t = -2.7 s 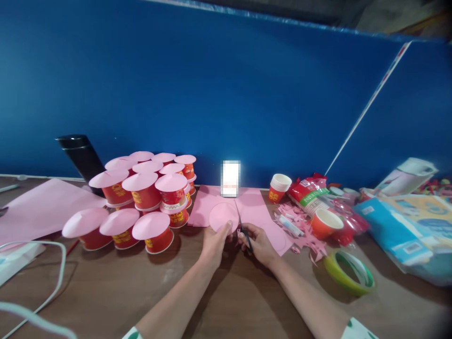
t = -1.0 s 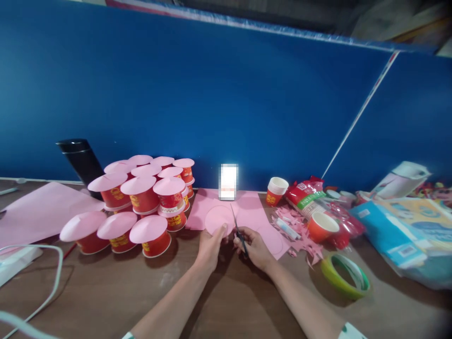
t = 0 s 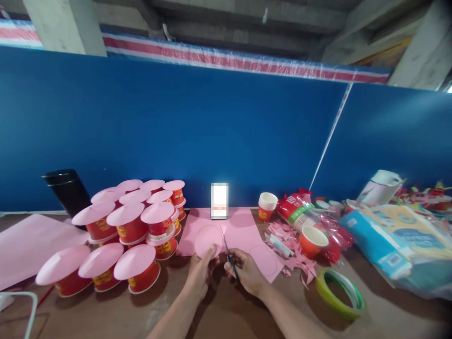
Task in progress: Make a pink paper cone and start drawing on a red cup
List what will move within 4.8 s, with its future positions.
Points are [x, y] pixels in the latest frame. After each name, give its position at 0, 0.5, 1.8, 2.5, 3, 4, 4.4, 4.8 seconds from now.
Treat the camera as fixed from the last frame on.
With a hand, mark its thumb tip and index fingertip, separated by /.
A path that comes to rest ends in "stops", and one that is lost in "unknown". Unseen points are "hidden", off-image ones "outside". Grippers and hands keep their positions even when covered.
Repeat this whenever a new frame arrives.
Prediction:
left hand: [218, 246]/[215, 248] [216, 244]/[214, 247] [208, 243]/[207, 240] [206, 241]/[203, 242] [210, 241]/[208, 240] [213, 244]/[210, 243] [212, 244]/[210, 242] [209, 243]/[206, 240]
right hand: [224, 264]/[223, 259] [224, 265]/[222, 259] [225, 264]/[223, 260] [228, 262]/[222, 264] [230, 258]/[224, 260] [228, 260]/[225, 258] [231, 255]/[228, 252] [225, 270]/[222, 261]

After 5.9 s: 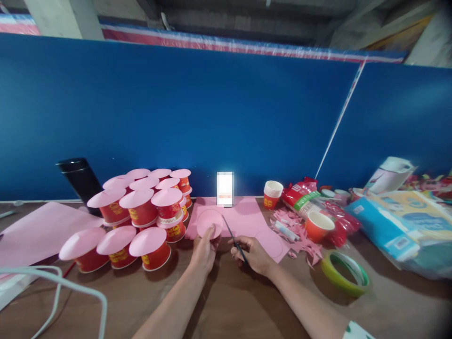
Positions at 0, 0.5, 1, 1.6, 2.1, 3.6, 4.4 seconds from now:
pink paper circle: [210, 224] [210, 224] [214, 225] [218, 227] stops
left hand: [216, 225]/[212, 224] [217, 225]/[212, 224] [221, 225]/[216, 226] [223, 228]/[220, 231] stops

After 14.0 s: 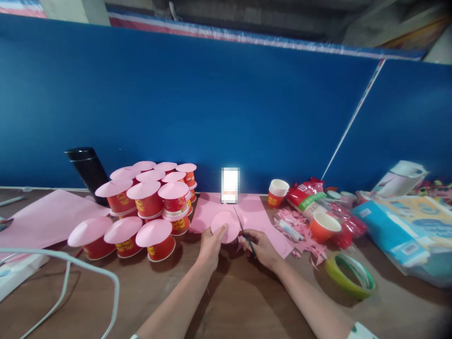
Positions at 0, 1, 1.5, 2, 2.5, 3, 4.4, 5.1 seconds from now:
left hand: [227, 224]/[227, 224] [226, 222]/[224, 222] [228, 225]/[226, 224] [231, 228]/[229, 226] [234, 230]/[230, 227] [232, 231]/[227, 229] stops

